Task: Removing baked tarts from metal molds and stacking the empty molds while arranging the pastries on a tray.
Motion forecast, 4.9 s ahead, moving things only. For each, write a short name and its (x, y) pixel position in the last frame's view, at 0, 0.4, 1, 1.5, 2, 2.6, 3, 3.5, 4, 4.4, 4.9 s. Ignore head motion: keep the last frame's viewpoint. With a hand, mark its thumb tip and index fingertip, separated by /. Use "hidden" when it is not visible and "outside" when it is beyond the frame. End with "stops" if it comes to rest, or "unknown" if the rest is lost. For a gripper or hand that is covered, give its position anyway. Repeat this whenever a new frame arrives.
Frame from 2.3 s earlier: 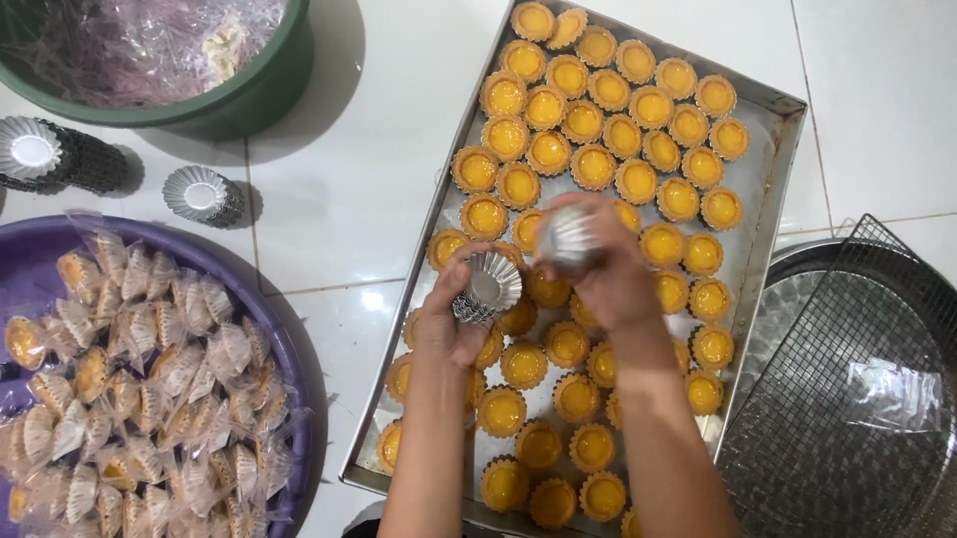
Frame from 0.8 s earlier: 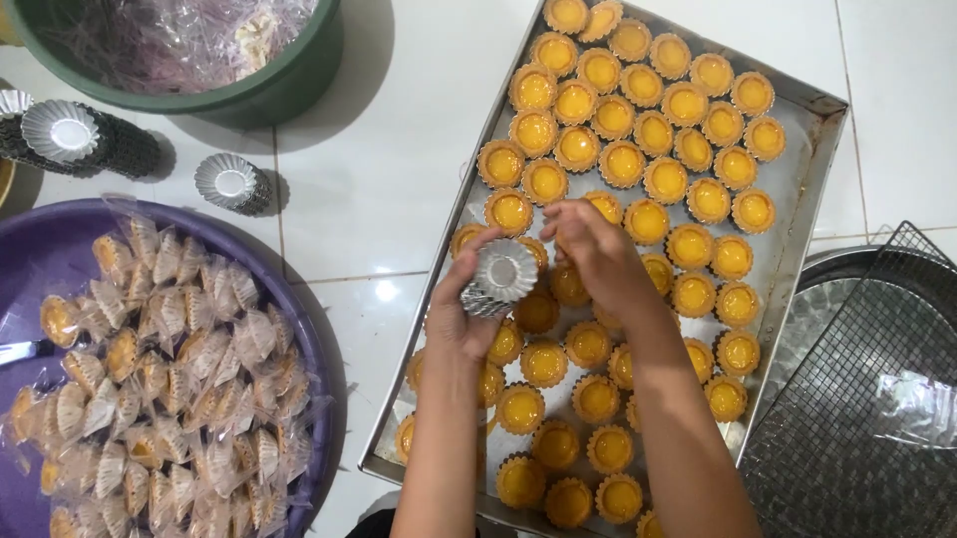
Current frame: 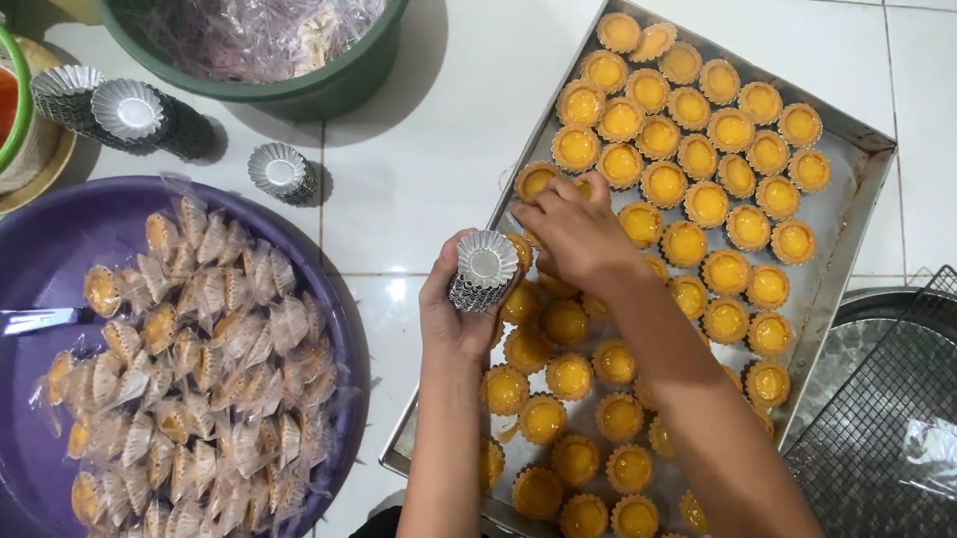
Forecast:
stack of fluted metal molds: (483, 269) (502, 276) (495, 279) (475, 281) (486, 275) (487, 276) (479, 272) (480, 275) (493, 274) (490, 279) (477, 276)
fluted metal tart mold: hidden (622, 212) (528, 228) hidden hidden hidden hidden hidden hidden hidden hidden
left hand: (449, 245)/(471, 231) (486, 260)/(492, 236) (468, 270)/(490, 238) (446, 275)/(470, 234) (469, 263)/(482, 230) (454, 262)/(490, 237) (446, 263)/(491, 238) (446, 269)/(476, 231) (464, 263)/(481, 236) (456, 257)/(479, 234) (472, 270)/(472, 240)
right hand: (545, 252)/(519, 212) (654, 201)/(600, 173) (501, 276)/(506, 221) (572, 213)/(592, 181) (705, 195)/(651, 161) (554, 201)/(595, 163) (536, 258)/(567, 205) (535, 217)/(541, 157) (668, 179)/(606, 148) (503, 250)/(497, 212) (466, 203)/(476, 168)

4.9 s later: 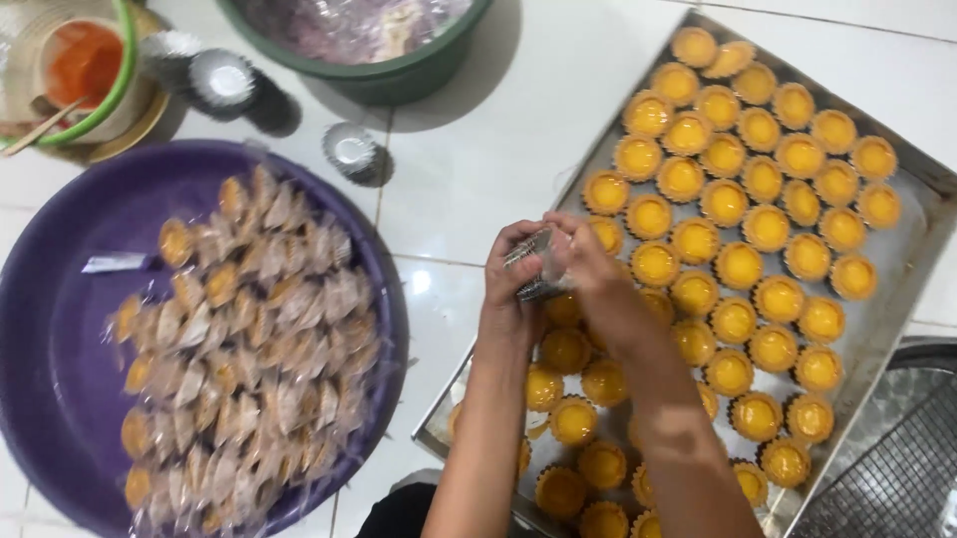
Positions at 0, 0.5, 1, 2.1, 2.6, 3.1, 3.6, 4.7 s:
rectangular metal baking tray: (685, 302) (685, 302) (677, 312) (616, 339) (616, 325) stops
stack of fluted metal molds: (534, 265) (389, 186) (381, 180) stops
stack of fluted metal molds: hidden hidden hidden hidden hidden (913, 387) (713, 387) (698, 375)
left hand: (529, 258)/(529, 230) (306, 263)/(309, 256) (528, 249)/(505, 248) (495, 304)/(476, 291) (764, 442)/(738, 395) (743, 356)/(743, 352) (720, 344)/(740, 363) (702, 328)/(717, 338)
right hand: (535, 191)/(544, 159) (390, 182)/(391, 168) (781, 425)/(783, 415) outside (826, 409)/(895, 383) (929, 403)/(904, 353) (866, 348)/(857, 354) (809, 315)/(849, 316)

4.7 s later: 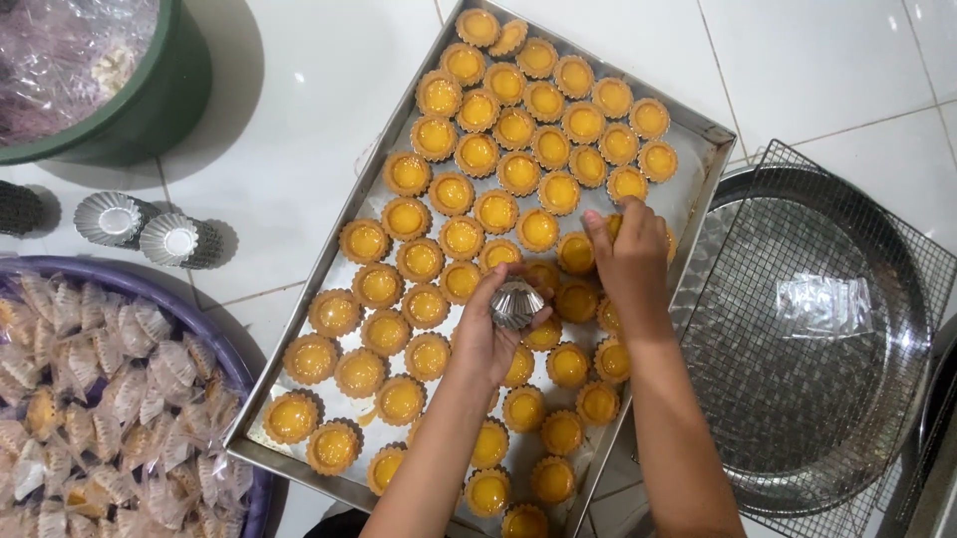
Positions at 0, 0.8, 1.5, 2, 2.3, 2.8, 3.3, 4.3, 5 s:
stack of fluted metal molds: (516, 305) (509, 302) (511, 307) (511, 307) (504, 304) (496, 305) (505, 305) stops
yellow custard tart: (649, 118) (649, 118) (649, 118) (649, 118) (649, 118) (654, 119) (671, 176) hidden hidden
yellow custard tart: (619, 143) (619, 143) (619, 143) (619, 143) (619, 143) (619, 143) (619, 143) (619, 143) (679, 131)
left hand: (500, 264)/(523, 266) (497, 262)/(524, 266) (500, 272)/(522, 268) (490, 263)/(522, 265) (489, 266)/(514, 268) (476, 265)/(507, 269) (483, 260)/(516, 258) (488, 264)/(510, 273) (493, 278)/(510, 267)
right hand: (584, 217)/(619, 205) (614, 238)/(574, 221) (642, 166)/(682, 120) (569, 252)/(543, 245) (645, 154)/(680, 145) (627, 121)/(676, 106) (591, 216)/(565, 207) (686, 181)/(673, 150) (615, 148)/(641, 132)

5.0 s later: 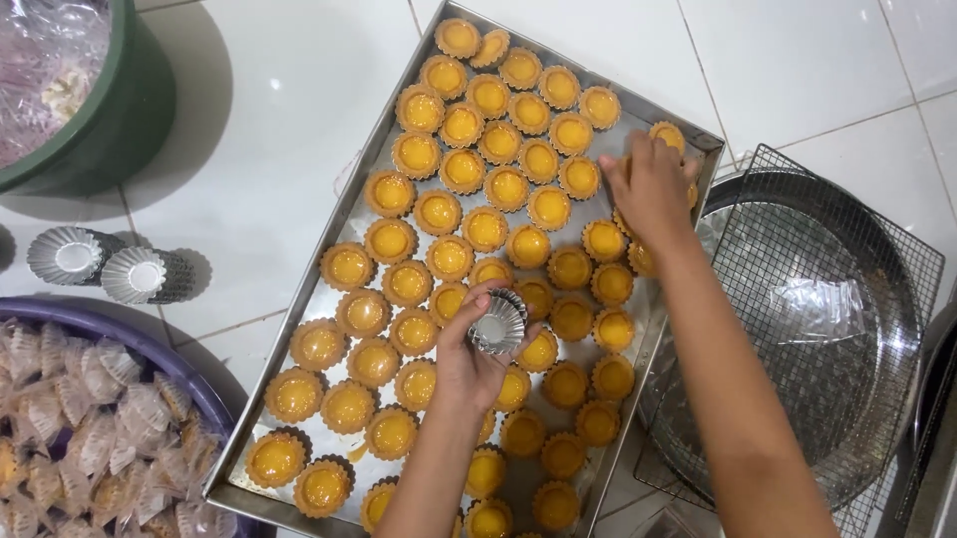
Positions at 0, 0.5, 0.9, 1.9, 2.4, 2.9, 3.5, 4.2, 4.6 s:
stack of fluted metal molds: (496, 320) (493, 320) (493, 331) (495, 317) (495, 322) (486, 316) (490, 316) (470, 318) (466, 315)
left hand: (483, 298)/(500, 284) (487, 300)/(500, 281) (484, 293)/(499, 285) (464, 282)/(491, 288) (467, 284)/(498, 280) (455, 285)/(480, 285) (463, 303)/(490, 281) (454, 297)/(479, 278) (458, 299)/(473, 271)
right hand: (603, 157)/(628, 140) (581, 217)/(583, 138) (693, 178)/(683, 129) (530, 222)/(551, 181) (608, 238)/(564, 211) (525, 221)/(544, 184) (557, 181)/(561, 129) (509, 179)/(526, 147) (506, 228)/(493, 175)

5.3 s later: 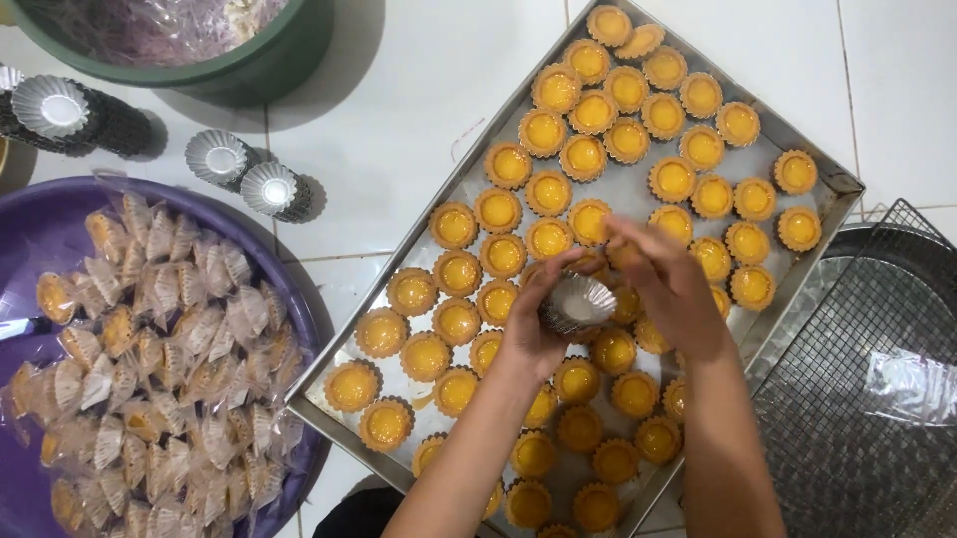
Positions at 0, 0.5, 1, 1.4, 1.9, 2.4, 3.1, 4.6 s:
stack of fluted metal molds: (577, 305) (554, 292) (552, 291) (541, 287) (541, 288) (542, 284) (539, 280) (517, 281)
left hand: (554, 262)/(578, 251) (528, 259)/(558, 252) (525, 258)/(555, 251) (515, 252)/(543, 247) (524, 259)/(538, 250) (528, 259)/(547, 241) (507, 255)/(539, 240) (497, 271)/(523, 248)
right hand: (628, 251)/(609, 218) (624, 175)/(639, 116) (767, 167)/(705, 152) (593, 179)/(605, 168) (595, 199)/(580, 137) (624, 247)/(592, 226) (557, 187)/(575, 148) (559, 139)/(569, 109)

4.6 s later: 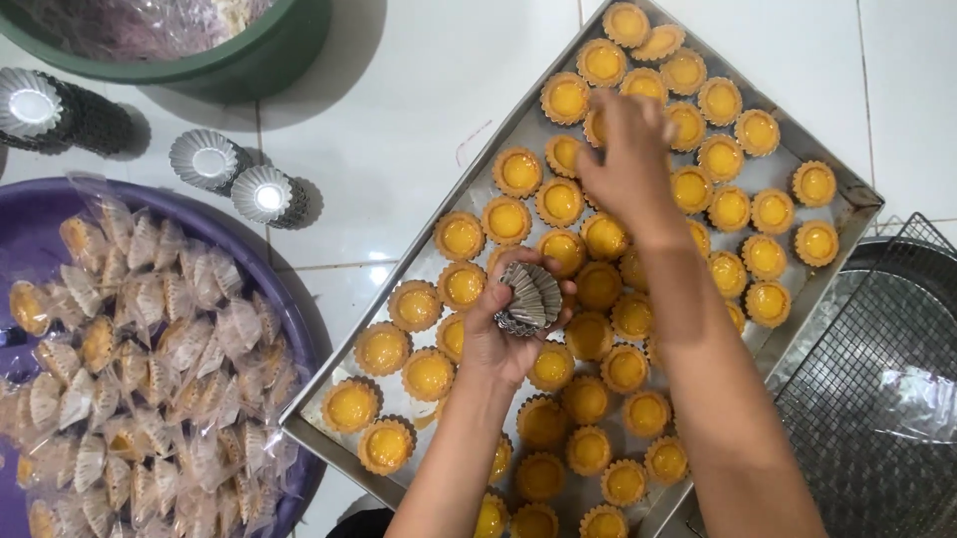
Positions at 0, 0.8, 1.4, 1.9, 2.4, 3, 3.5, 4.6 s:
stack of fluted metal molds: (526, 299) (535, 299) (531, 298) (521, 291) (525, 293) (543, 298) (559, 307) (547, 298)
left hand: (505, 289)/(532, 262) (515, 286)/(537, 262) (509, 284)/(537, 251) (505, 272)/(524, 246) (493, 272)/(529, 246) (525, 291)/(548, 259) (538, 283)/(562, 255) (503, 291)/(549, 253)
right hand: (569, 143)/(580, 111) (753, 155)/(701, 134) (567, 128)/(588, 97) (642, 69)/(613, 52) (532, 108)/(554, 82) (705, 151)/(775, 111) (685, 233)/(641, 222) (755, 126)/(811, 113)

